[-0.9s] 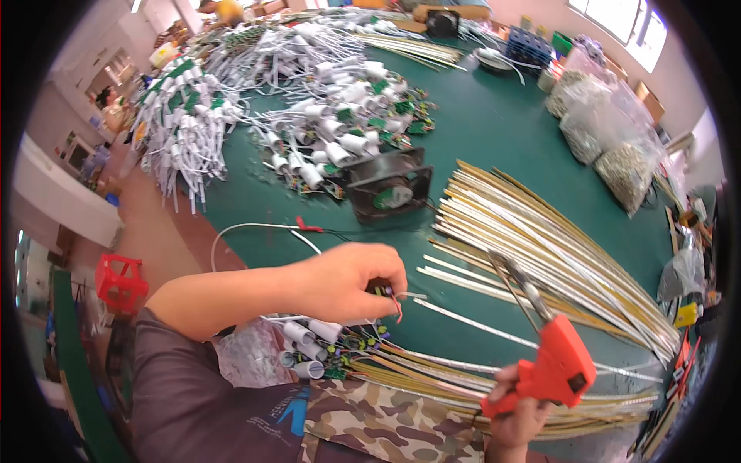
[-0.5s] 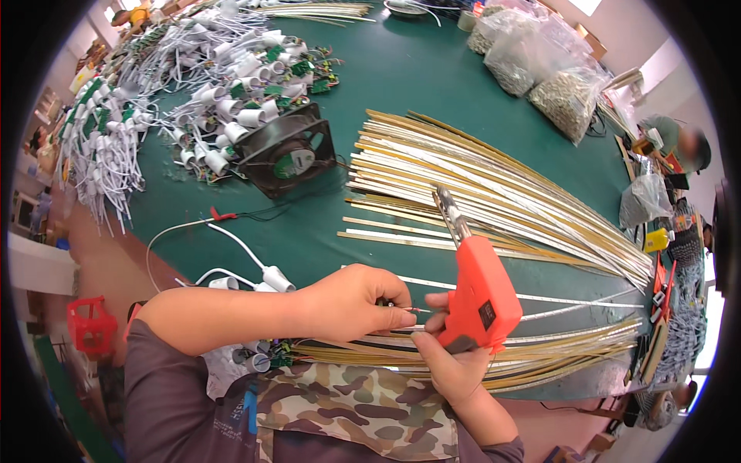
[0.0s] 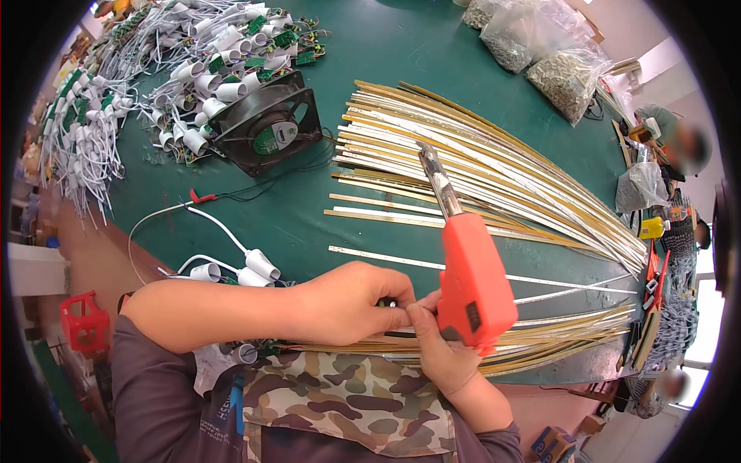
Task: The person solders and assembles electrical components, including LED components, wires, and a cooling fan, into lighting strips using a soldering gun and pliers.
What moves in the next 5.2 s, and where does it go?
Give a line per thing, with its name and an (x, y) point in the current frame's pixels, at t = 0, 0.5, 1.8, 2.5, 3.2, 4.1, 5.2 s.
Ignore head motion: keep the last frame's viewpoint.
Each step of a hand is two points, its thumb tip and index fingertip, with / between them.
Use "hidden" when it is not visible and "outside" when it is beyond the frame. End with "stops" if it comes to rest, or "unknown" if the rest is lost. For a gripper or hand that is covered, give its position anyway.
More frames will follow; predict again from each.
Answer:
red soldering gun: (472, 275) (525, 277) (462, 295) (498, 279) (488, 313) (479, 316) (438, 333)
white lamp cap with circuit board and wires: (388, 303) (364, 284) (338, 328) (305, 288) (263, 282) (262, 292) (263, 290)
left hand: (405, 321)/(399, 315) (388, 302)/(378, 299) (400, 302)/(391, 304) (343, 287)/(344, 285) (325, 257)/(320, 254) (319, 255)/(316, 251) (324, 253)/(323, 245)
right hand: (413, 312)/(430, 292) (462, 307)/(479, 294) (406, 318)/(413, 301) (435, 322)/(456, 283) (430, 352)/(441, 334) (451, 363)/(461, 311) (417, 378)/(418, 339)

